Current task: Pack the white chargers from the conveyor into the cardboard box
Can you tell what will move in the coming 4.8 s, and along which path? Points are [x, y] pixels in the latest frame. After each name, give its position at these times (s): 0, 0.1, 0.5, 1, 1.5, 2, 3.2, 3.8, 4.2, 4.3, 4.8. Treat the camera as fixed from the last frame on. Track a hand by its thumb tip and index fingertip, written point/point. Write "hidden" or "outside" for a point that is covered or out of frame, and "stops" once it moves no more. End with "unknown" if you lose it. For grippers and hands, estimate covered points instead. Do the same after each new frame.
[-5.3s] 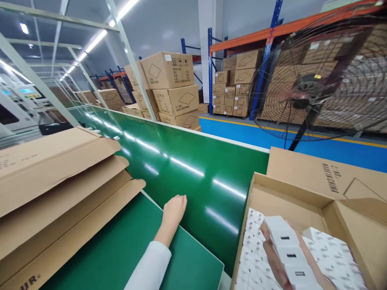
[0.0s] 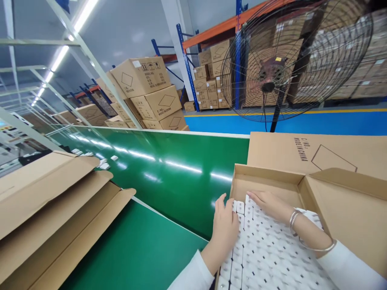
white charger: hidden hidden hidden [249, 197] [250, 197] [236, 203] [249, 197] [249, 199] [245, 198] [244, 196] hidden
left hand: [230, 212]/[235, 201] [230, 213]/[236, 201] [231, 211]/[237, 201] [226, 204]/[229, 193] [225, 200]/[233, 199] [226, 202]/[233, 200] stops

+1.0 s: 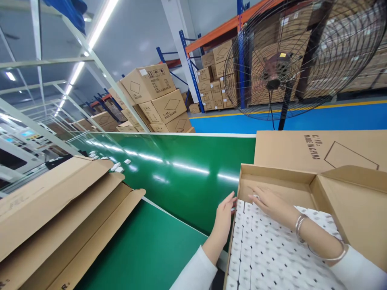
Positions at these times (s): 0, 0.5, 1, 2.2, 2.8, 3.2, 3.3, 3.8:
white charger: [256, 197] [257, 197] [242, 203] [256, 198] [256, 199] [252, 198] [250, 196] hidden
left hand: [232, 203]/[235, 193] [231, 200]/[239, 199] stops
right hand: [250, 195]/[247, 188] [249, 196]/[248, 193] [236, 204]/[239, 205] [251, 194]/[251, 188] [250, 189]/[251, 190] [249, 198]/[253, 198] [249, 196]/[250, 196] [248, 199]/[251, 206]

